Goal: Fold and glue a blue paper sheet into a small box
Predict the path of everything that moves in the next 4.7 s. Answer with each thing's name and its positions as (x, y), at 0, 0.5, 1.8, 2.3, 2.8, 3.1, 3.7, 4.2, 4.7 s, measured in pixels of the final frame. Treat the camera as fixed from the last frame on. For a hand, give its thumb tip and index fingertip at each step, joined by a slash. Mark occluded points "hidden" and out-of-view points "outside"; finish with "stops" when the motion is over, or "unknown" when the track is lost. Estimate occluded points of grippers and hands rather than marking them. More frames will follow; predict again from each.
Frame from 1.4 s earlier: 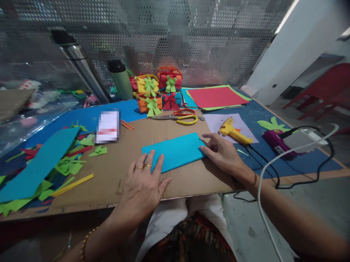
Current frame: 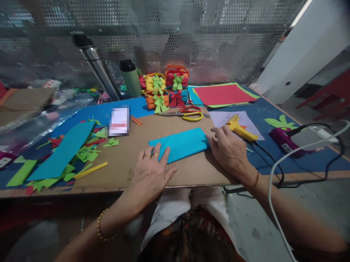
left hand: (175, 166)/(168, 149) (175, 167)/(167, 148) (180, 166)/(173, 147) (181, 181)/(171, 152) (201, 180)/(190, 158) (203, 177)/(186, 155) (200, 175)/(189, 155) (189, 176)/(180, 162) (188, 179)/(175, 161)
right hand: (206, 139)/(207, 134) (188, 179)/(183, 160) (190, 182)/(181, 156) (193, 178)/(184, 156) (194, 179)/(184, 157) (192, 180)/(183, 156) (204, 168)/(204, 150) (194, 176)/(188, 159) (195, 176)/(190, 160)

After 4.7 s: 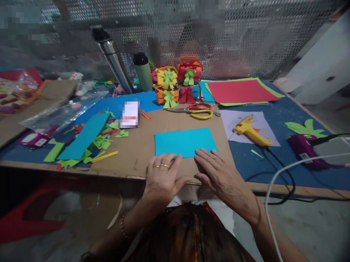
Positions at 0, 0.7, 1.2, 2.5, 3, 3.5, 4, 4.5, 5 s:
blue paper sheet: (185, 143) (185, 142) (185, 143) (179, 140) (178, 141) (179, 123) (185, 145) (185, 134) (185, 135)
left hand: (188, 175)/(178, 157) (185, 169)/(181, 158) (186, 169)/(182, 158) (158, 162)/(155, 145) (170, 126)/(168, 127) (170, 143)/(174, 143) (168, 158)/(172, 142) (167, 140)/(167, 135) (166, 142)/(169, 135)
right hand: (196, 174)/(192, 158) (198, 171)/(195, 158) (190, 171)/(186, 158) (194, 137)/(195, 130) (195, 128)/(197, 132) (206, 142)/(194, 137) (208, 158)/(202, 152) (209, 137)/(211, 138) (209, 140)/(214, 137)

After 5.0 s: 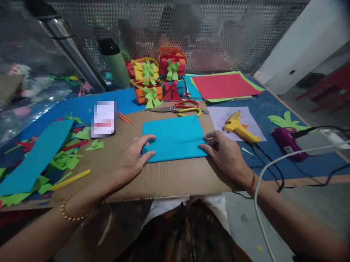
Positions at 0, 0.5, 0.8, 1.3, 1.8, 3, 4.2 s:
left hand: (153, 149)/(155, 140) (150, 151)/(155, 143) (150, 151)/(162, 150) (148, 151)/(157, 147) (148, 153)/(157, 149) (143, 155)/(137, 140) (145, 157)/(161, 153)
right hand: (200, 142)/(205, 138) (208, 141)/(205, 137) (190, 170)/(185, 151) (187, 170)/(184, 155) (189, 169)/(184, 157) stops

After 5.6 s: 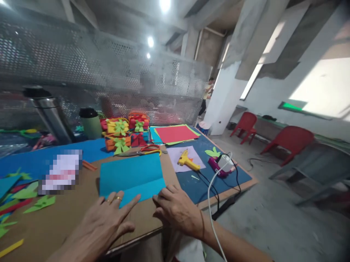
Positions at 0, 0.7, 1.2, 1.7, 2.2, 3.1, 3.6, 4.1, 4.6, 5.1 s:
blue paper sheet: (132, 179) (137, 179) (138, 181) (138, 180) (139, 178) (140, 179) (156, 194) (152, 201) (140, 205) (140, 195)
left hand: (126, 215)/(137, 197) (142, 219)/(141, 199) (131, 228)/(123, 209) (118, 221)/(105, 206) (163, 239)/(153, 196) (135, 246)/(114, 203) outside/(149, 215) (145, 244)/(146, 223) (102, 238)/(119, 229) (117, 206)/(119, 200)
right hand: (153, 213)/(156, 204) (149, 217)/(149, 202) (150, 217)/(149, 202) (150, 216)/(149, 202) (167, 207)/(165, 198) (146, 229)/(148, 201) (170, 238)/(162, 207) (155, 244)/(146, 238) (175, 210)/(168, 212) (166, 193)/(168, 195)

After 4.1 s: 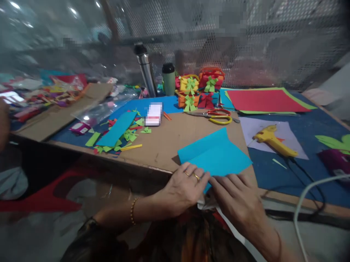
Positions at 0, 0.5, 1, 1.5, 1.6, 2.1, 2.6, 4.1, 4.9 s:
blue paper sheet: (214, 157) (202, 156) (203, 148) (202, 149) stops
left hand: (203, 184)/(205, 171) (175, 163)/(185, 164) (184, 148)/(184, 145) (183, 151)/(193, 151) (181, 152)/(193, 151) (179, 151)/(191, 148) (176, 152)/(182, 132) (176, 160)/(188, 151) (185, 156)/(193, 156)
right hand: (214, 189)/(205, 181) (239, 177)/(229, 174) (232, 158)/(231, 161) (229, 159)/(224, 153) (230, 159)/(223, 154) (231, 160)/(223, 153) (230, 161)/(223, 155) (230, 160)/(228, 150) (224, 163)/(220, 158)

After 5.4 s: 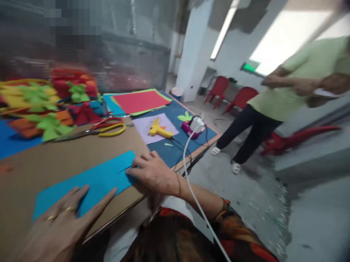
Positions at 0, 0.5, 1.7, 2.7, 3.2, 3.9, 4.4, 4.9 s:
blue paper sheet: (87, 186) (94, 184) (106, 186) (108, 184) (111, 181) (110, 182) (110, 182) (114, 184)
right hand: (133, 175)/(131, 172) (132, 180)/(131, 175) (121, 218)/(113, 188) (126, 213)/(112, 190) (127, 211)/(114, 189) (136, 209)/(123, 184) (120, 229)/(111, 199) (119, 226)/(117, 203)

